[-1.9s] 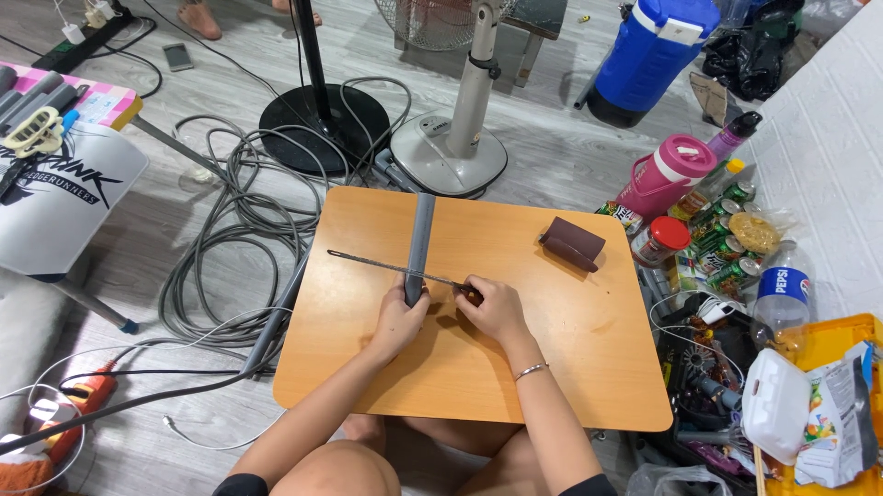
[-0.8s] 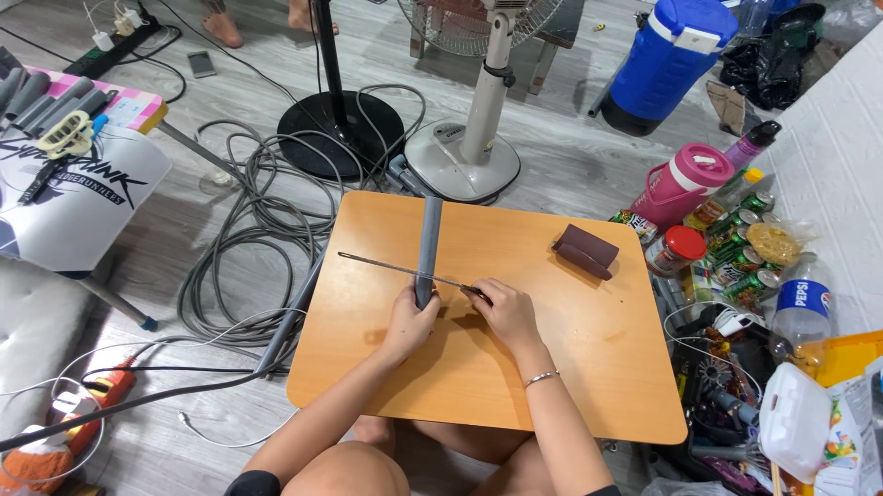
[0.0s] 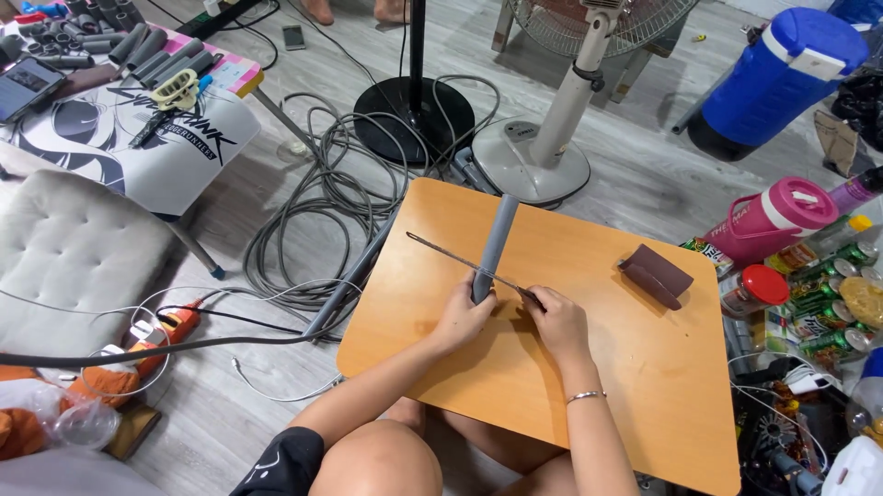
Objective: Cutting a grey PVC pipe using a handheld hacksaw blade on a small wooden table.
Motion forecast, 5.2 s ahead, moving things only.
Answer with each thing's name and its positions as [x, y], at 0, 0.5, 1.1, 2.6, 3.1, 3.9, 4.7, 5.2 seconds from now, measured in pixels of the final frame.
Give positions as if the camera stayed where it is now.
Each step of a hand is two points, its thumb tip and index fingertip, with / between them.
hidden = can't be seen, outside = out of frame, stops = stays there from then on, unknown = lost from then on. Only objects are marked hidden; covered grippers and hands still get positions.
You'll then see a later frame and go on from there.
right hand: [523, 296]/[525, 299] [526, 299]/[527, 300] [526, 301]/[526, 300] [524, 301]/[537, 304] [539, 291]/[540, 304] [544, 284]/[536, 305] [546, 283]/[549, 319] [543, 282]/[545, 315]

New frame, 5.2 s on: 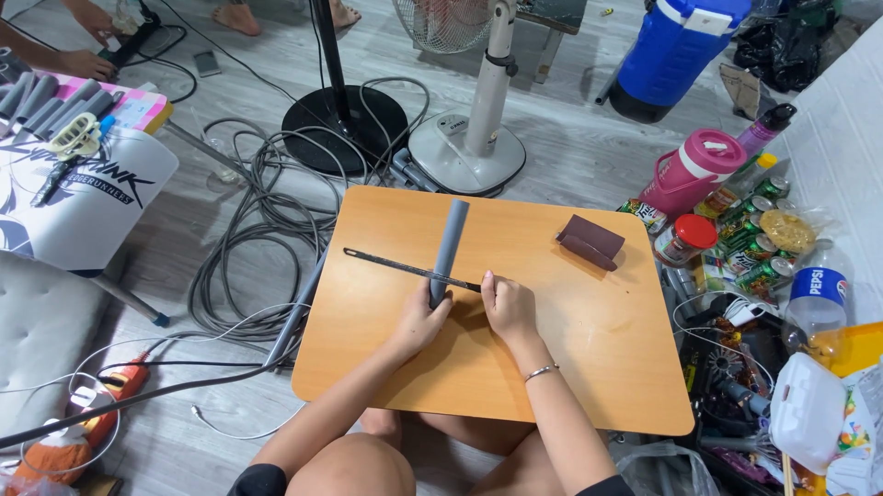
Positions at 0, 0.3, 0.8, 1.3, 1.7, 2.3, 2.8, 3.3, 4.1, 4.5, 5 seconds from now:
grey PVC pipe: [447, 254] [445, 254] [446, 260] [413, 248] [420, 251] [416, 251] [436, 260] [435, 253] [432, 254] [434, 257] [444, 262]
hacksaw blade with black taped handle: [425, 273] [420, 272] [407, 281] [451, 279] [430, 279] [440, 279] [426, 280] [419, 274] stops
left hand: [452, 294]/[443, 286] [450, 303]/[444, 290] [452, 306]/[436, 282] [434, 293]/[427, 286] [434, 296]/[430, 291] [432, 294]/[428, 289] [444, 302]/[438, 298] [441, 298]/[439, 294] [440, 299]/[435, 294] [440, 300]/[436, 296] [448, 309]/[442, 300]
right hand: [486, 273]/[494, 305] [489, 273]/[495, 307] [483, 279]/[490, 308] [515, 274]/[521, 304] [496, 277]/[501, 305] [504, 276]/[510, 307] [487, 280]/[493, 307] [481, 277]/[489, 311] stops

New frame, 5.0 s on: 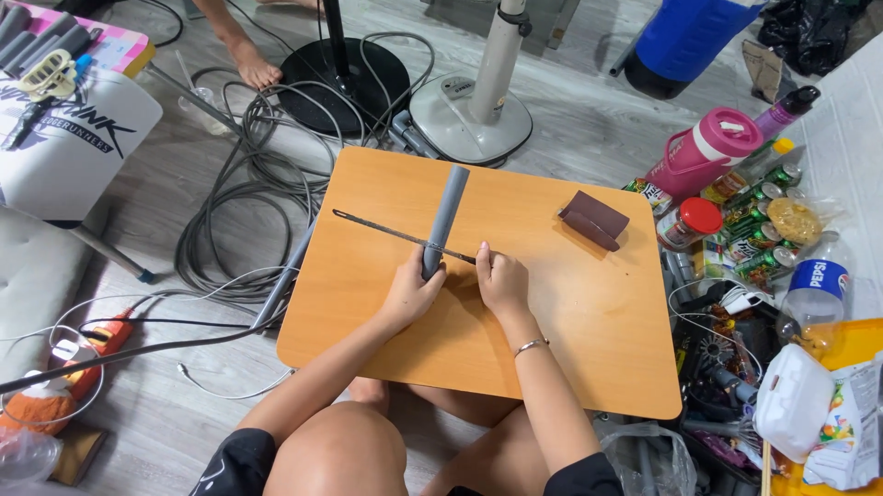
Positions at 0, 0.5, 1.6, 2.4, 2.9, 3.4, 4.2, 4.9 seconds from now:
grey PVC pipe: [444, 223] [444, 224] [443, 227] [430, 219] [406, 212] [398, 212] [383, 212] [394, 214]
hacksaw blade with black taped handle: [415, 241] [417, 240] [405, 242] [403, 242] [440, 245] [453, 241] [473, 238] [452, 225]
left hand: [446, 272]/[439, 263] [444, 271]/[438, 262] [444, 275]/[439, 267] [441, 270]/[435, 260] [426, 260]/[422, 253] [432, 260]/[426, 249] [431, 257]/[415, 235] [291, 270]/[234, 263]
right hand: [481, 246]/[487, 281] [481, 245]/[486, 279] [478, 247]/[472, 267] [479, 247]/[470, 262] [504, 242]/[510, 271] [511, 242]/[515, 270] [502, 232]/[498, 267] [505, 229]/[500, 265]

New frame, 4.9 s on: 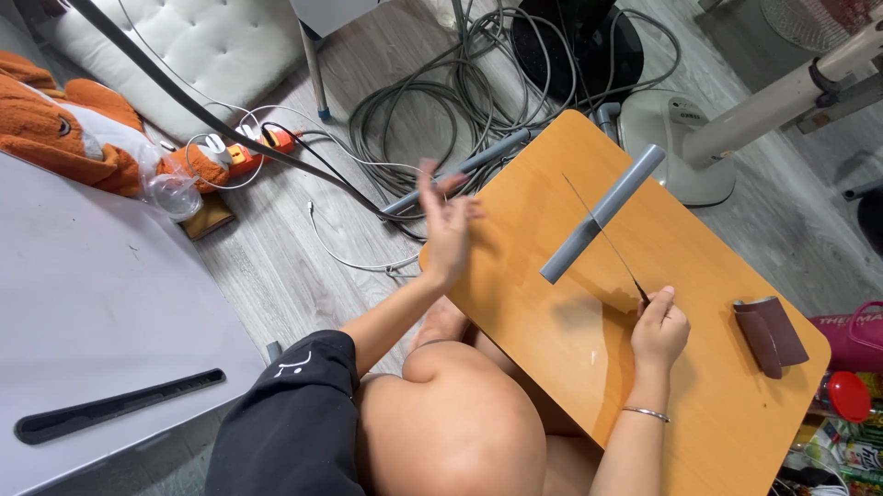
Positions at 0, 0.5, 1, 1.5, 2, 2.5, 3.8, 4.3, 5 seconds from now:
grey PVC pipe: [602, 214] [632, 205] [627, 220] [632, 259] [631, 226] [632, 229] [644, 285] [637, 273] [656, 279]
hacksaw blade with black taped handle: [614, 251] [637, 243] [676, 228] [684, 223] [672, 237] [612, 255] [672, 316] stops
left hand: [463, 198]/[423, 162] [547, 286]/[543, 222] [565, 332]/[613, 282] [588, 273]/[609, 248] [607, 279]/[603, 241] [600, 280]/[600, 236] [597, 329]/[600, 293] [596, 318]/[594, 285] [609, 320]/[612, 289]
right hand: [669, 290]/[635, 318] [681, 290]/[641, 314] [699, 303]/[654, 320] [702, 303]/[653, 319] [689, 304]/[652, 318] [663, 300]/[645, 335] outside [802, 481]/outside [872, 476]/outside

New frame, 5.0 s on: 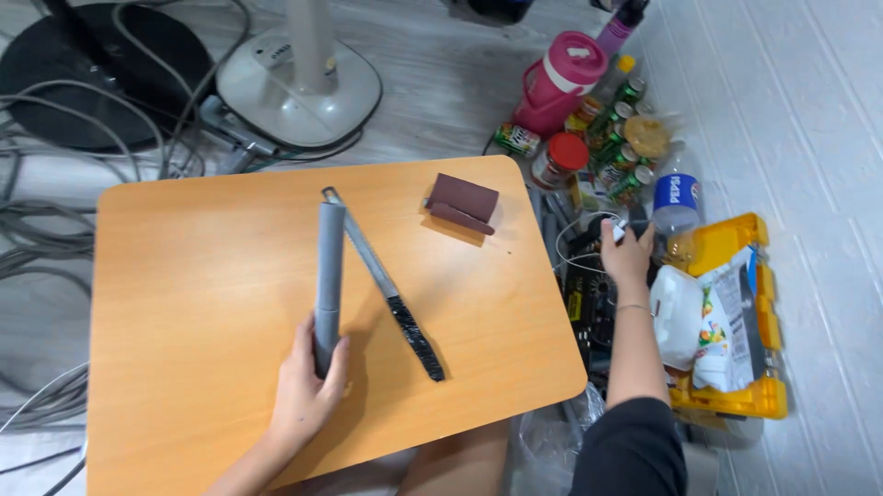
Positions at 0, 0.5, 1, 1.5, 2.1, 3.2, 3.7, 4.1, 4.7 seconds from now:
grey PVC pipe: [328, 289] [340, 320] [324, 314] [339, 296] [331, 274] [317, 296] [301, 302] [320, 304] [309, 315]
hacksaw blade with black taped handle: [385, 284] [385, 284] [367, 276] [409, 235] [348, 301] [363, 307] [373, 295] [375, 291] [386, 275]
small black box: [639, 231] [392, 181] [227, 219] stops
left hand: [343, 347]/[323, 314] [347, 374]/[327, 334] [341, 368]/[326, 326] [343, 337]/[340, 311] [352, 322]/[333, 299] [340, 344]/[329, 325] [331, 349]/[324, 315] [335, 354]/[332, 316] [327, 362]/[327, 324]
right hand: [607, 223]/[622, 229] [369, 278]/[379, 210] [352, 316]/[374, 264] [427, 292]/[429, 276] [400, 316]/[423, 337] [412, 306]/[416, 333] [417, 298]/[424, 328] [413, 294]/[424, 328] [419, 286]/[427, 316]

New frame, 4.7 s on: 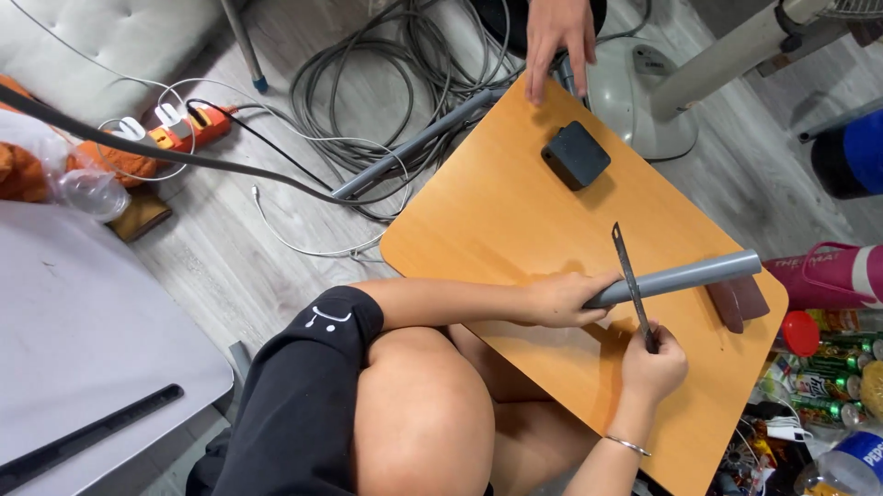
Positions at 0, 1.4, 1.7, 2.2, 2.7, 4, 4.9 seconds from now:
grey PVC pipe: [672, 280] [638, 247] [650, 267] [620, 219] [643, 259] [641, 242] [625, 221]
hacksaw blade with black taped handle: [635, 291] [616, 283] [611, 280] [596, 252] [586, 276] [593, 257] [604, 253]
left hand: [601, 312]/[619, 288] [597, 289]/[607, 270] [608, 308]/[604, 291] [596, 273]/[591, 260] [583, 291]/[605, 262] [593, 280]/[588, 269] [589, 271]/[593, 246]
right hand: [654, 320]/[640, 345] [644, 323]/[637, 343] [638, 316]/[628, 337] [633, 268]/[627, 291] [631, 282]/[625, 306] [637, 277]/[628, 300] [640, 277]/[631, 300]

